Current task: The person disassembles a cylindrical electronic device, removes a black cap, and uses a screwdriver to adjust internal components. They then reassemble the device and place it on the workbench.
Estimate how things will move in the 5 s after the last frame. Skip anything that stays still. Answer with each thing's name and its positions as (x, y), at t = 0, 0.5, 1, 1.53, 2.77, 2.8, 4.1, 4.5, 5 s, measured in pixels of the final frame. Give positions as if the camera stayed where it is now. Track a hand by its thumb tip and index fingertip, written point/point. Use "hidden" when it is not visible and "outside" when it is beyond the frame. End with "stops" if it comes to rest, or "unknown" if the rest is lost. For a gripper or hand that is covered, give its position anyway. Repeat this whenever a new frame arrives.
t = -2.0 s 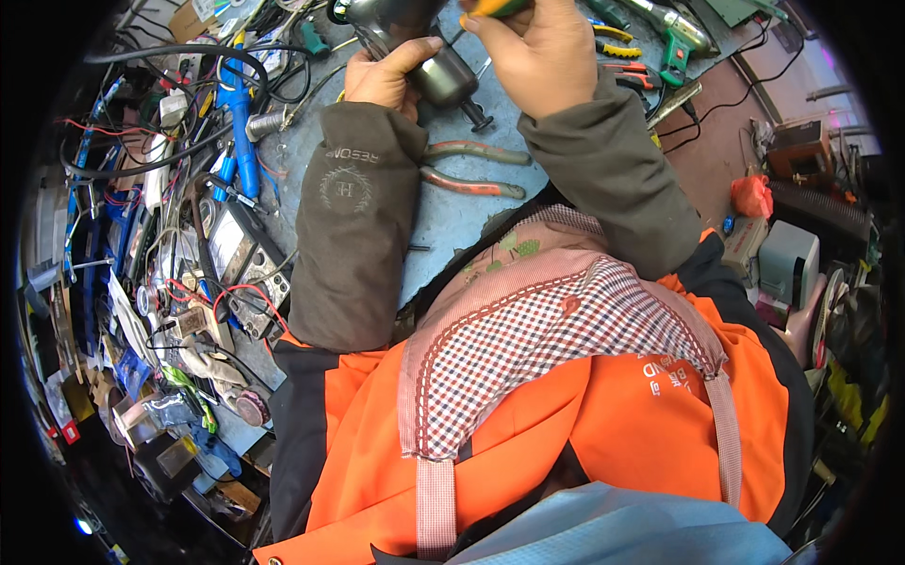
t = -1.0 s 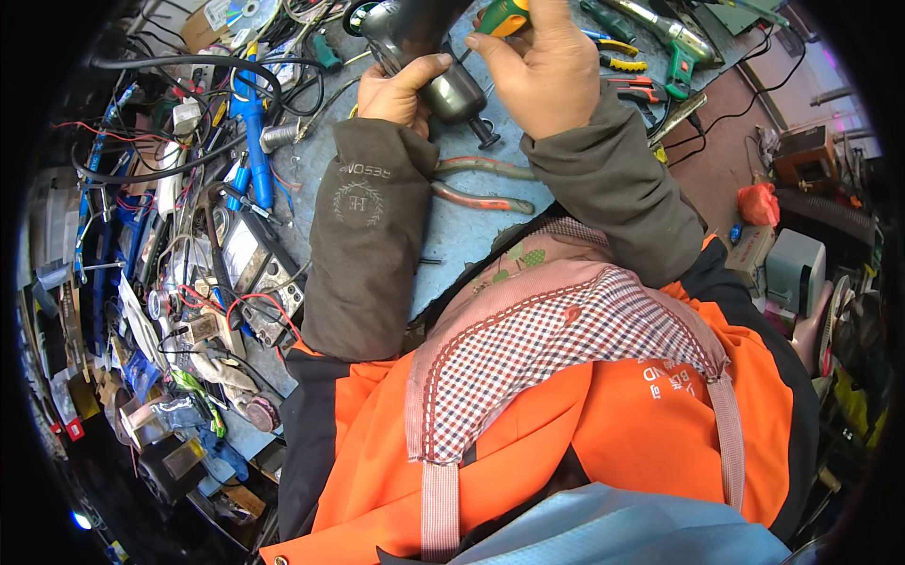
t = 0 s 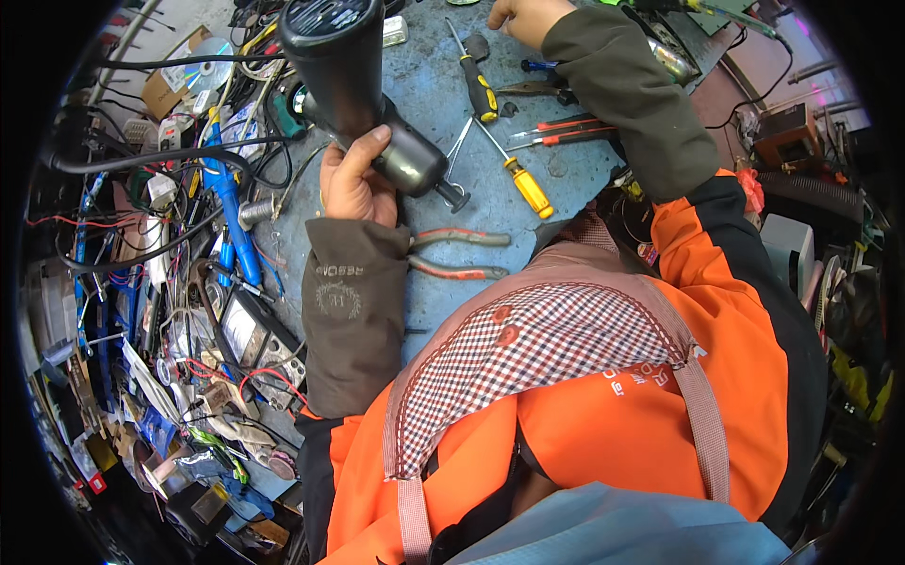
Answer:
dark gray massage gun: (361, 106) (339, 125) (369, 119) (367, 117) (362, 119) (364, 119) (383, 108) (371, 113) (382, 122)
left hand: (375, 133)/(370, 116) (371, 145)/(367, 121) (381, 142)/(371, 117) (378, 136)/(373, 116) (376, 137)/(370, 116) (376, 136)/(370, 116) (332, 129)/(348, 99) (324, 116)/(364, 88) (320, 120)/(349, 95)
right hand: (506, 27)/(499, 24) (470, 55)/(467, 45) (464, 58)/(464, 50) (462, 38)/(469, 33) (465, 26)/(470, 24) (467, 19)/(472, 20) (404, 167)/(392, 160) (397, 172)/(386, 161) (581, 62)/(582, 47)

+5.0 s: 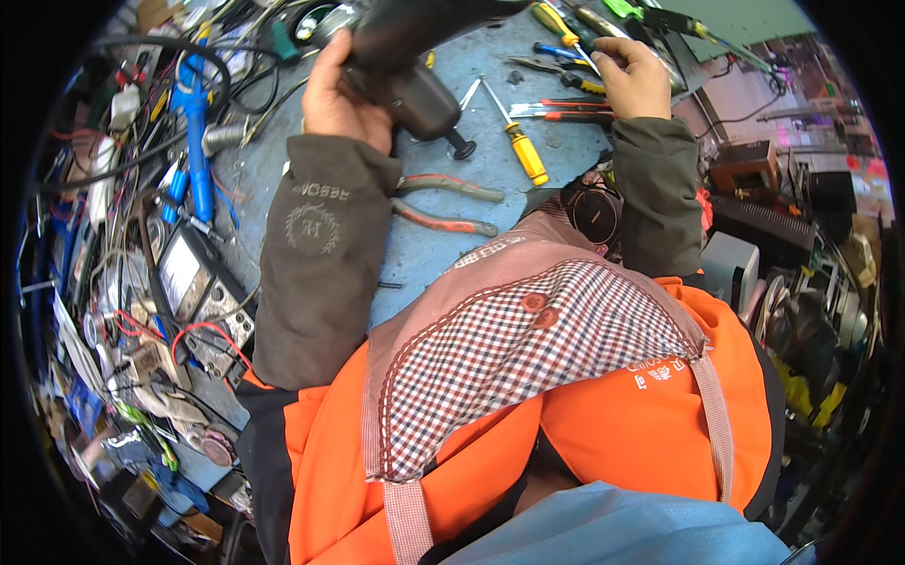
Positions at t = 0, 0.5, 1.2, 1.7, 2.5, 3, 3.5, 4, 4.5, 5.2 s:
green and yellow screwdriver: (554, 24) (561, 25) (634, 28) (469, 77) (465, 55) (450, 56) hidden hidden hidden hidden
left hand: (335, 37)/(368, 24) (324, 42)/(354, 27) (334, 38)/(364, 22) (347, 32)/(396, 21) (337, 22)/(393, 14) (327, 19)/(387, 11) stops
right hand: (591, 54)/(594, 42) (582, 43)/(592, 30) (633, 22)/outside (438, 98)/(501, 45) (439, 73)/outside (475, 36)/outside (458, 33)/outside (458, 41)/outside (465, 31)/outside (461, 38)/outside

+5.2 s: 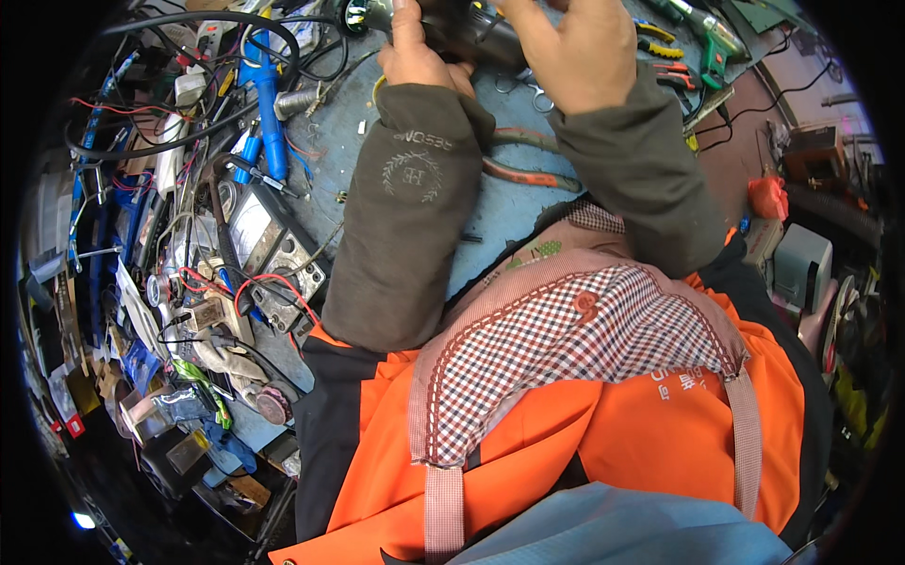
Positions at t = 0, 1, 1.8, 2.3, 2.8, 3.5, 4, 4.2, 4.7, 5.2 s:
dark gray massage gun: (452, 23) (454, 22) (265, 10) (296, 54) (495, 86) (515, 67) (524, 62) stops
green and yellow screwdriver: hidden (503, 7) (581, 41) (615, 61) stops
soldering gun with green handle: (711, 37) (711, 37) (711, 37) (711, 37) (711, 37) (711, 37) (719, 41) (732, 38) (768, 63) (797, 76)
left hand: outside outside (173, 32)/outside (209, 58)/(330, 27) (440, 49)/(418, 50) (502, 50)/(474, 10) outside outside outside outside
right hand: outside outside (595, 104)/(610, 59) (425, 224)/(403, 177) (576, 83)/(554, 68) (675, 69)/(676, 60) (713, 63)/(718, 63) (728, 65)/(732, 66) (758, 96)/(757, 76) (789, 124)/(784, 104)

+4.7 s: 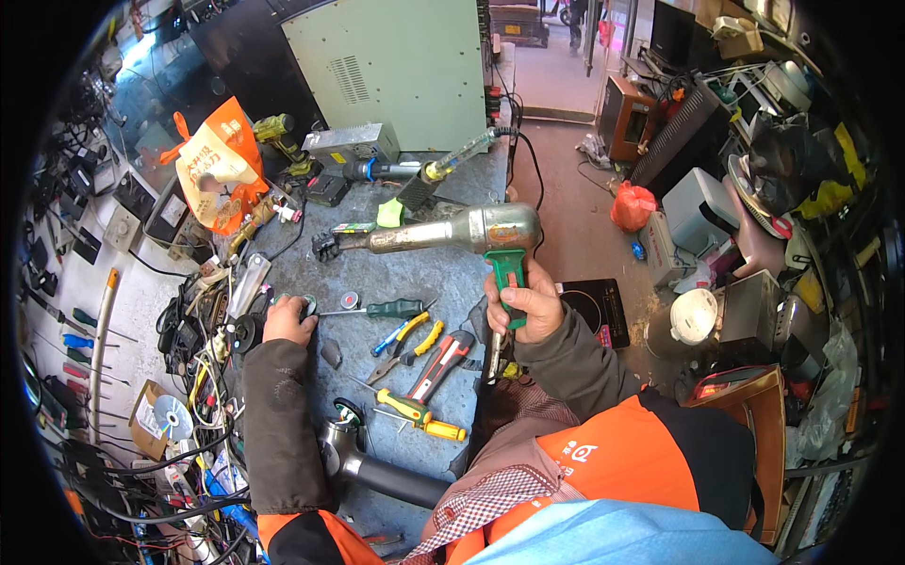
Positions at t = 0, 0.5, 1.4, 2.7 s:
soldering gun with green handle: (492, 232) (513, 219) (508, 297) (345, 386)
round black cap with green markings: (305, 308) (242, 288) (271, 478) (267, 477)
left hand: (312, 319)/(302, 304) (236, 291)/(233, 285) (265, 461)/(260, 457) (271, 463)/(268, 454)
right hand: (506, 291)/(496, 259) (545, 282)/(529, 264) (594, 349)/(540, 293) (400, 433)/(375, 379)

